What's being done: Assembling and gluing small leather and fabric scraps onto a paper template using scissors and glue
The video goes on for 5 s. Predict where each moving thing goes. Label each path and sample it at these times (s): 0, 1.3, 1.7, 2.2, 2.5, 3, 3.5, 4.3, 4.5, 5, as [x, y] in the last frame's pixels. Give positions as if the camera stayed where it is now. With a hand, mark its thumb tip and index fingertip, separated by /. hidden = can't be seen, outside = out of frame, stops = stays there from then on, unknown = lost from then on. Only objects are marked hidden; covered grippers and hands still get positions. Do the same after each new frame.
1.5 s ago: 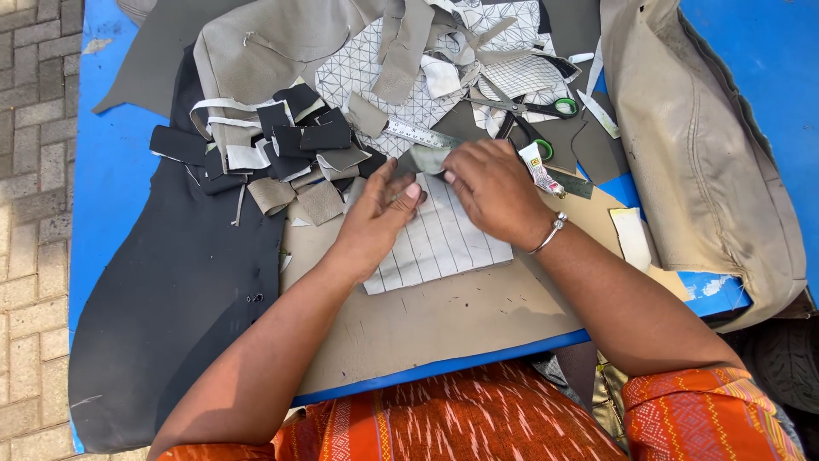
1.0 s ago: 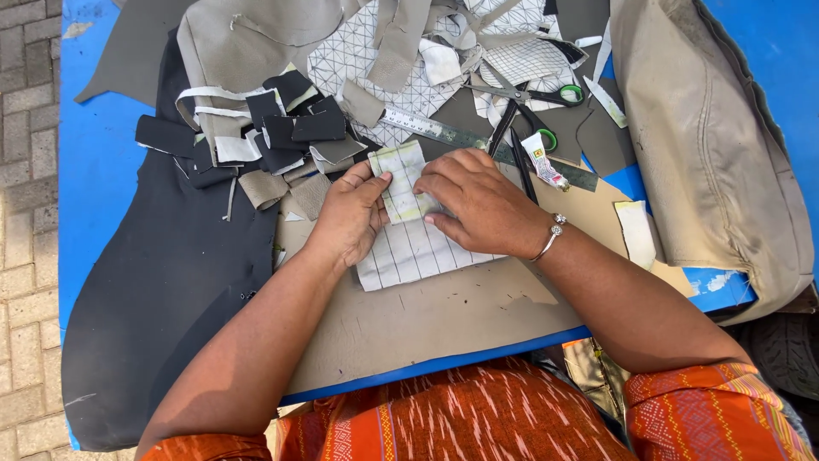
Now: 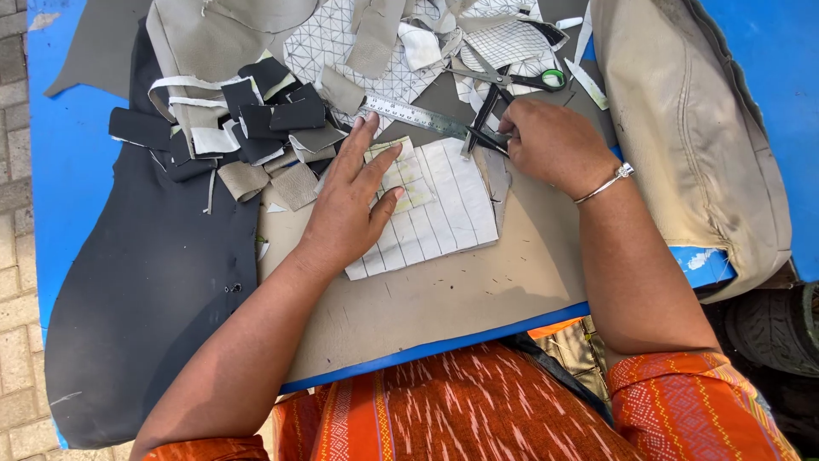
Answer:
glue tube: hidden [416, 161] [401, 160] [413, 134] [395, 153] [407, 135] [461, 91] [477, 111] stops
black leather strip with white lined backing: [401, 175] [387, 155] [380, 160] [399, 176] [392, 170] [396, 169] [399, 168] [408, 164] [399, 160] [399, 159]
left hand: [397, 186]/[400, 143] [420, 194]/[408, 170] [400, 185]/[397, 198] [392, 204]/[375, 170] [393, 209]/[376, 173] [408, 216]/[372, 181] [402, 215]/[375, 178] [408, 203]/[391, 178] [422, 228]/[408, 182] [431, 228]/[405, 173]
right hand: [513, 141]/[510, 131] [419, 153]/[420, 140] [396, 175]/[397, 151] [412, 138]/[425, 117] [402, 155]/[402, 127] [411, 139]/[424, 112] [465, 100]/[477, 52] [429, 160]/[429, 157] [426, 155]/[429, 148] [421, 152]/[422, 129]

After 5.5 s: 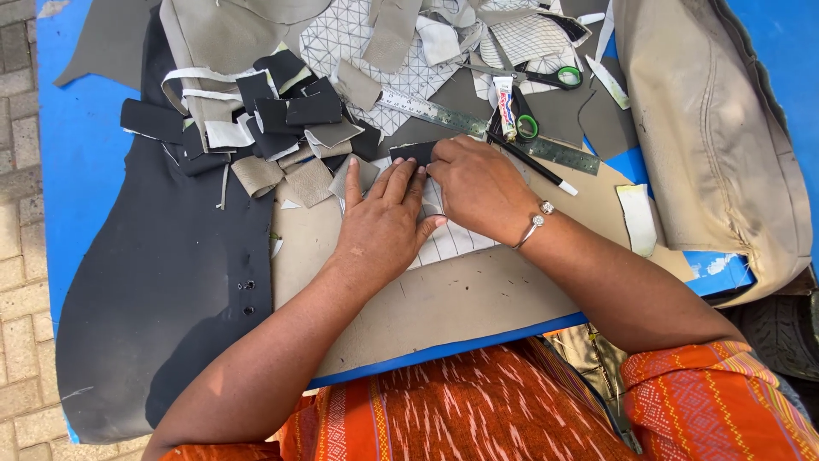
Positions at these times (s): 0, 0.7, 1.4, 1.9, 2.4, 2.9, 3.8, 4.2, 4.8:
black and green scissors: [520, 76] [520, 76] [520, 76] [520, 76] [520, 76] [528, 87] [541, 85] [540, 98] [627, 48]
large ragged grey leather scrap: [393, 32] [393, 32] [423, 72] [436, 86] [439, 87] [436, 87] [441, 82] [433, 83] [429, 89]
left hand: [446, 218]/[421, 174] [397, 174]/[415, 168] [408, 204]/[409, 179] [430, 214]/[406, 192] [413, 197]/[406, 159] [393, 174]/[406, 152] [391, 167]/[390, 130] [382, 158]/[372, 118] [354, 136]/[344, 103]
right hand: [439, 175]/[437, 179] [467, 95]/[445, 78] [441, 204]/[420, 195] [446, 146]/[436, 138] [511, 136]/[529, 120] [534, 111]/[546, 92] [531, 121]/[554, 79] [580, 124]/[569, 104] [672, 94]/[672, 41]

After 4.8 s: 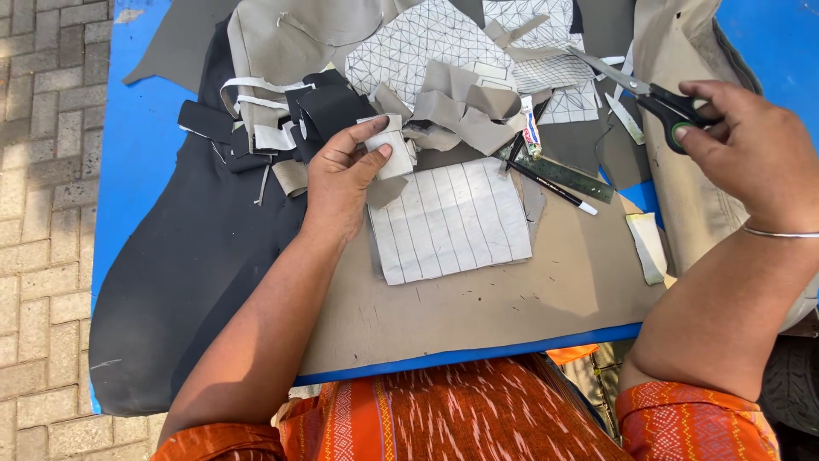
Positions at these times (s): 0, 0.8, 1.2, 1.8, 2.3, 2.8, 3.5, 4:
black and green scissors: [644, 90] [434, 182] [442, 170] [444, 167] [446, 166] [437, 150] [422, 113] [504, 1]
large ragged grey leather scrap: [463, 113] [448, 117] [458, 124] [457, 119] [459, 120] [451, 122] [432, 127] [486, 38]
left hand: [389, 150]/[383, 119] [376, 125]/[361, 101] [407, 148]/[395, 129] [420, 155]/[411, 135] [428, 160]/[421, 138] [417, 156]/[411, 132] [386, 145]/[384, 118] [392, 153]/[389, 121]
right hand: [685, 134]/[686, 86] [450, 220]/[439, 219] [456, 207]/[436, 203] [450, 208]/[441, 210] [448, 205]/[442, 209] [449, 189]/[444, 195] [469, 149]/[454, 119] outside

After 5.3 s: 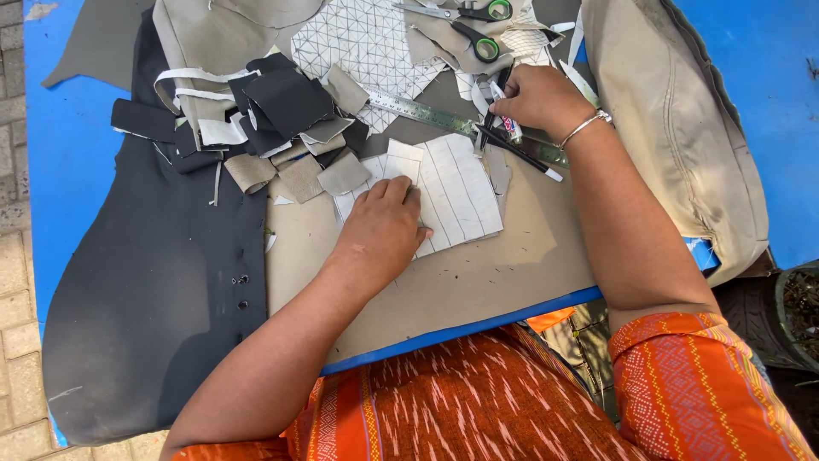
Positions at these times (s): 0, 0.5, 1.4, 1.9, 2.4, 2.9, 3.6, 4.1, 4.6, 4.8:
glue tube: [507, 122] [402, 136] [403, 152] [413, 163] [412, 158] [403, 150] [443, 106] stops
small grey leather strip with white backing: [403, 163] [397, 168] [399, 174] [394, 158] [387, 157] [387, 160] [394, 156] [394, 153] stops
left hand: [426, 233]/[413, 193] [418, 226]/[408, 189] [387, 184]/[396, 183] [390, 187]/[389, 183] [390, 189]/[392, 181] [389, 186]/[393, 185] [388, 177]/[386, 179] [385, 173]/[387, 142] [438, 249]/[419, 179] [445, 252]/[419, 179]
right hand: [494, 109]/[511, 103] [404, 145]/[409, 133] [402, 148]/[402, 143] [410, 166]/[413, 159] [403, 163]/[408, 153] [397, 152]/[396, 144] [422, 172]/[416, 156] [406, 153]/[412, 148] [416, 159]/[421, 156] [412, 157]/[418, 154]

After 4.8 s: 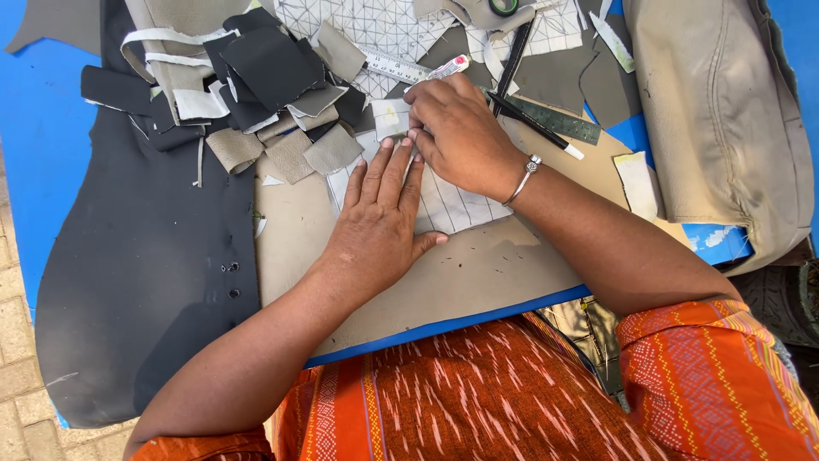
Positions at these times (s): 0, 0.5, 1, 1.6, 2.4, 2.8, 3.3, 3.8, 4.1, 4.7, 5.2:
black and green scissors: [502, 5] [502, 5] [502, 5] [502, 5] [502, 5] [502, 5] [502, 5] [502, 5] [502, 5] [502, 5] [406, 73]
large ragged grey leather scrap: [479, 13] [479, 13] [479, 13] [479, 13] outside [413, 68] [363, 84] [327, 78] [316, 72] [281, 65] [278, 69]
small grey leather strip with white backing: [393, 122] [402, 134] [405, 122] [403, 113] [409, 115] hidden hidden hidden hidden hidden hidden
left hand: [447, 237]/[419, 157] [455, 243]/[419, 160] [454, 225]/[414, 145] [448, 195]/[415, 136] [430, 173]/[407, 113] [403, 136]/[330, 43] [343, 72]/[340, 66] [318, 86]/[256, 49] [306, 85]/[308, 67] [324, 96]/[278, 40] [323, 93]/[298, 43]
right hand: [411, 131]/[418, 127] [424, 129]/[427, 125] [430, 119]/[432, 118] [423, 122]/[416, 120] [444, 36]/[446, 6] [456, 77]/outside [418, 108]/[393, 51] [504, 7]/outside [438, 96]/[430, 61] [438, 56]/[431, 50] [442, 118]/[412, 93]

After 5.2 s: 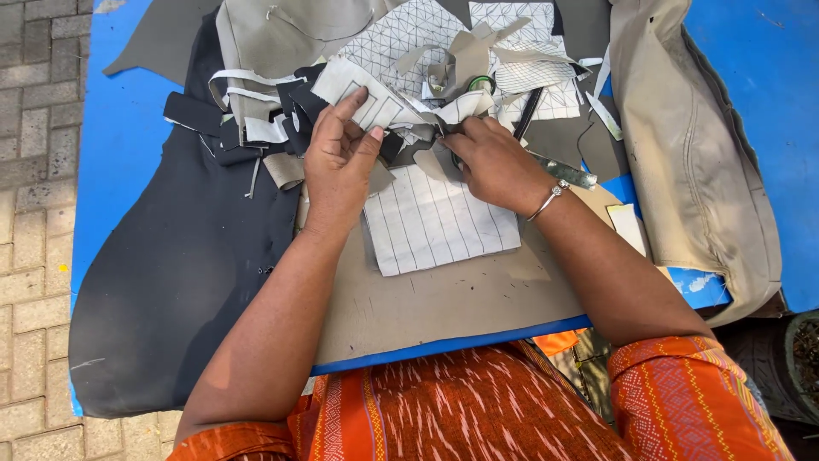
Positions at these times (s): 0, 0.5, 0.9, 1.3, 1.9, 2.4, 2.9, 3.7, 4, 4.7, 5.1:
black and green scissors: [438, 124] [434, 195] [479, 131] [468, 102] [413, 151] [410, 149] [404, 143] [403, 188] [406, 184] [437, 153] [435, 156]
large ragged grey leather scrap: [374, 102] [380, 106] [378, 107] [397, 113] [415, 121] [412, 121] [406, 115] [342, 96] [355, 104] [410, 129] [408, 130]
left hand: [377, 130]/[364, 91] [379, 129]/[363, 89] [375, 130]/[367, 94] [392, 145]/[382, 107] [407, 159]/[408, 124] [395, 156]/[405, 114] [383, 153]/[386, 114] [350, 122]/[335, 86] [362, 123]/[347, 92] [408, 145]/[390, 113] [407, 147]/[389, 114]
right hand: [464, 163]/[441, 141] [489, 202]/[443, 189] [502, 186]/[458, 139] [494, 168]/[471, 124] [444, 196]/[422, 172] [440, 193]/[415, 171] [427, 197]/[403, 181] [417, 229]/[392, 220] [422, 220]/[400, 227] [441, 186]/[412, 187] [433, 195]/[418, 195]

